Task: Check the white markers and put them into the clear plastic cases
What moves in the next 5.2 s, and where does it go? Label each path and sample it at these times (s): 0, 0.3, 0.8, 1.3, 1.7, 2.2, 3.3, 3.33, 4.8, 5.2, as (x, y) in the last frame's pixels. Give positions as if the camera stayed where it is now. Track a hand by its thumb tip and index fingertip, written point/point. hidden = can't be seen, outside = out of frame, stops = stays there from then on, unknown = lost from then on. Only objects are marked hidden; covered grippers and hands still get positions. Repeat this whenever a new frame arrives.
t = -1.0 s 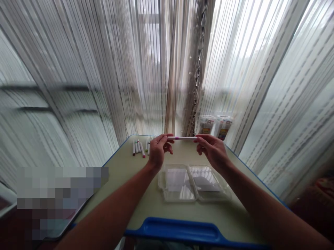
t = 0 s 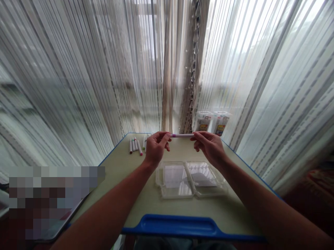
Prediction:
white marker with purple band: (180, 135) (182, 136) (182, 135) (178, 138) (179, 143) (178, 139) (181, 134) (180, 134) (179, 142) (178, 138)
left hand: (171, 134)/(171, 135) (169, 136)/(172, 134) (173, 138)/(173, 136) (177, 139)/(174, 139) (182, 143)/(174, 143) (177, 138)/(173, 140) (167, 134)/(170, 131) (167, 134)/(170, 131) (183, 144)/(173, 143) (179, 138)/(173, 140)
right hand: (195, 133)/(193, 136) (195, 132)/(195, 135) (196, 132)/(196, 135) (194, 135)/(193, 137) (186, 144)/(187, 143) (195, 135)/(188, 137) (194, 135)/(192, 134) (194, 135)/(192, 134) (186, 146)/(188, 143) (194, 135)/(187, 137)

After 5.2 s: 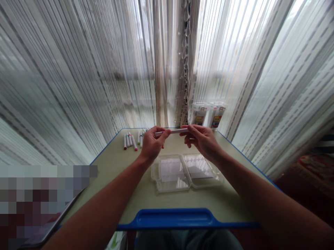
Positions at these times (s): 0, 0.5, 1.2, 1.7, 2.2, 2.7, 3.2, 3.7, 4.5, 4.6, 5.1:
white marker with purple band: (172, 131) (178, 128) (177, 130) (174, 132) (174, 132) (174, 133) (174, 130) (173, 129) (171, 131) (171, 131) (174, 137)
left hand: (173, 131)/(167, 134) (165, 128)/(168, 128) (170, 131)/(168, 131) (173, 132)/(165, 135) (173, 132)/(168, 135) (172, 130)/(169, 135) (165, 129)/(167, 128) (164, 129)/(166, 128) (161, 130)/(161, 130) (161, 130)/(161, 130) (170, 136)/(171, 136)
right hand: (188, 126)/(182, 129) (191, 122)/(189, 127) (190, 124)/(188, 127) (187, 127)/(187, 130) (182, 136)/(184, 131) (182, 134)/(184, 134) (185, 128)/(187, 135) (187, 126)/(187, 134) (185, 135)/(182, 130) (184, 135)/(181, 130) (181, 143)/(174, 134)

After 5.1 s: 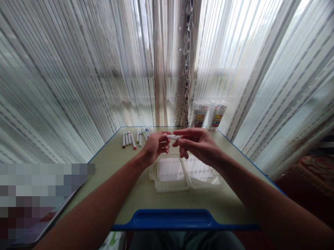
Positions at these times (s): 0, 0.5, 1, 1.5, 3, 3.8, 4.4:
white marker with purple band: (172, 137) (172, 141) (166, 131) (180, 136) (172, 158) (166, 166) (170, 175)
left hand: (168, 135)/(169, 135) (170, 138)/(175, 140) (157, 125)/(156, 122) (180, 139)/(180, 134) (169, 134)/(169, 139) (166, 147)/(166, 149) (169, 147)/(170, 150)
right hand: (179, 143)/(173, 134) (178, 148)/(172, 139) (177, 139)/(174, 135) (175, 144)/(175, 142) (167, 148)/(169, 140) (159, 156)/(163, 148) (161, 163)/(164, 155)

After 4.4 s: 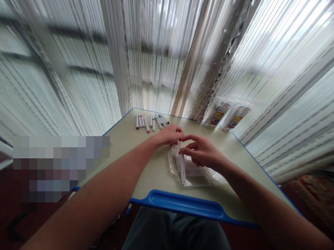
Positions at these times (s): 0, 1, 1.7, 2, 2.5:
left hand: (183, 137)/(184, 140) (183, 146)/(187, 142) (182, 153)/(185, 143) stops
right hand: (179, 150)/(179, 143) (185, 170)/(178, 152) (184, 177)/(175, 157) (184, 178)/(176, 156) (181, 179)/(175, 157)

